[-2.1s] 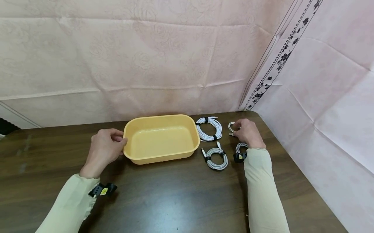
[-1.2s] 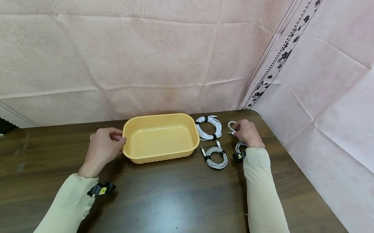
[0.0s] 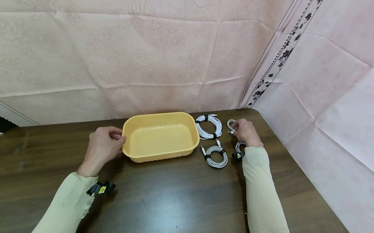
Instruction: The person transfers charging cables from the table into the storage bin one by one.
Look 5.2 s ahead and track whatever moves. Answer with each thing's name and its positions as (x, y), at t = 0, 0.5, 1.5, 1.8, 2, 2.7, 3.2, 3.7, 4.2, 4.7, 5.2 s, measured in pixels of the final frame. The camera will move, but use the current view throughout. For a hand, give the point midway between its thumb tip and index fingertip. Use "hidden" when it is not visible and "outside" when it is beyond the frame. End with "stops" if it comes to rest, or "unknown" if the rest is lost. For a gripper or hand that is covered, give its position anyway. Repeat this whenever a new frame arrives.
small white coiled USB cable: (233, 126) (232, 127) (232, 127) (232, 126) (232, 125) (232, 123) (232, 122) (231, 122) (230, 121) (229, 120) (228, 120)

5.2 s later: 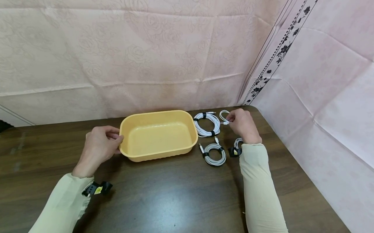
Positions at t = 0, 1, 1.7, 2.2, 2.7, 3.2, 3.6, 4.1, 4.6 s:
small white coiled USB cable: (226, 117) (223, 116) (222, 115) (220, 115) (219, 114) (217, 114) (216, 114) stops
right hand: (228, 121) (227, 121) (225, 120) (224, 119) (223, 119) (221, 119) (220, 119) stops

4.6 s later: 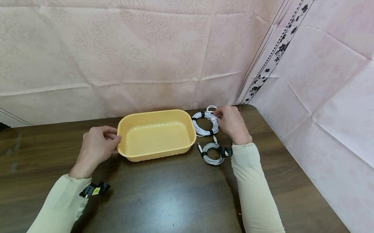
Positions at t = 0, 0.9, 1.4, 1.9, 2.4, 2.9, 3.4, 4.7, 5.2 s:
small white coiled USB cable: (213, 113) (210, 112) (208, 112) (207, 112) (206, 112) (205, 112) (203, 111) (200, 111) (197, 111)
right hand: (216, 117) (213, 117) (212, 117) (210, 116) (209, 116) (208, 116) (207, 116) (203, 115) (200, 116)

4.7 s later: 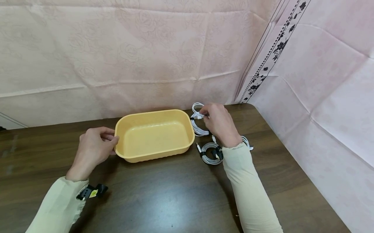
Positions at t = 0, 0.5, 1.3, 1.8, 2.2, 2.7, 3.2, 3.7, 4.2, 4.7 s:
small white coiled USB cable: (198, 111) (195, 111) (192, 110) (191, 110) (189, 111) (186, 112) (184, 113) (182, 114) (181, 114) (178, 115)
right hand: (201, 115) (199, 115) (196, 115) (194, 115) (192, 116) (189, 118) (187, 118) (186, 119) (184, 119) (182, 120)

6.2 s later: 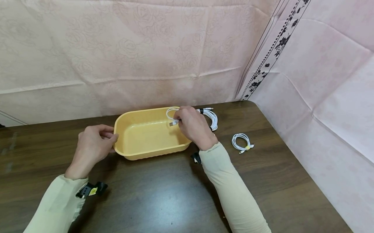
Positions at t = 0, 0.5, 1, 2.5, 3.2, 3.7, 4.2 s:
small white coiled USB cable: (173, 116) (172, 118) (170, 120) (169, 123) stops
right hand: (177, 122) (177, 124) (175, 125) (174, 128) stops

